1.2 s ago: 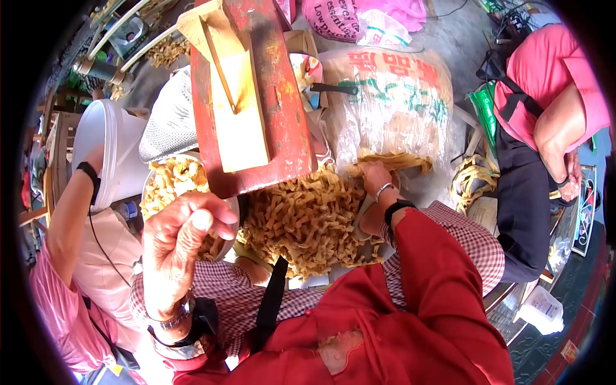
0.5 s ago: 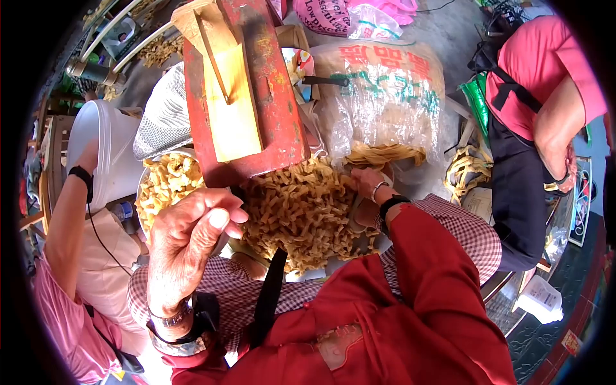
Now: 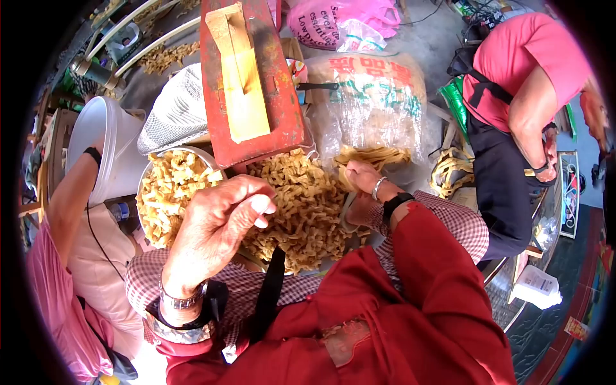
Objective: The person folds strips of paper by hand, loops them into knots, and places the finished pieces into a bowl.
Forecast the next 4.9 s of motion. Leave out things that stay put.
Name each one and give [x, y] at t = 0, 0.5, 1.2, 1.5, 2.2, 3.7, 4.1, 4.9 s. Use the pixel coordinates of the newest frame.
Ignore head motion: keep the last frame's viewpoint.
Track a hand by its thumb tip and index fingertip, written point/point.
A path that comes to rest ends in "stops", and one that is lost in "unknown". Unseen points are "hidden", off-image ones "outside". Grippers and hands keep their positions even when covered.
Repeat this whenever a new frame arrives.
long yellow paper strip: [346, 173] [321, 218] [315, 287] outside [277, 324] [287, 262] [281, 274] [273, 247]
left hand: [266, 197]/[270, 198] [282, 239]/[287, 234] [289, 278]/[295, 285] outside/[256, 365] [257, 313]/[254, 308] [262, 250]/[281, 235] [258, 248]/[296, 262] [248, 245]/[260, 244]
right hand: [347, 171]/[349, 177] [325, 223]/[326, 217] outside outside/[298, 357] [272, 323]/[270, 300] [293, 245]/[284, 239] [305, 240]/[307, 251] [310, 251]/[310, 246]

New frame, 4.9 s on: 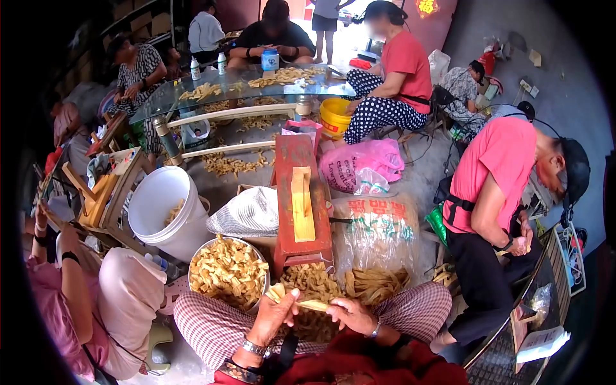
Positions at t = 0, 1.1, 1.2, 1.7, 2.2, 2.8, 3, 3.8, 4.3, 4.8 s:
long yellow paper strip: [306, 302] [305, 197] [306, 204] [328, 299] [324, 306] [327, 311] [332, 314] [324, 316] [318, 305] [296, 299]
small yellow paper knot: hidden hidden hidden hidden hidden hidden hidden hidden [296, 301] [286, 294]
left hand: [295, 291]/[299, 297] [295, 191]/[293, 197] [292, 195]/[290, 200] [302, 313]/[307, 295] [317, 299]/[319, 298] [319, 306]/[317, 303] [331, 309]/[335, 294] [314, 297]/[335, 304] [285, 280]/[312, 288] [308, 293]/[306, 293]
right hand: [328, 310]/[327, 312] [326, 199]/[332, 204] [324, 204]/[329, 208] [289, 323]/[298, 319] [331, 305]/[333, 302] [329, 308]/[328, 302] [337, 308]/[329, 303] [335, 306]/[332, 293] [340, 307]/[345, 310] [311, 311]/[313, 307]

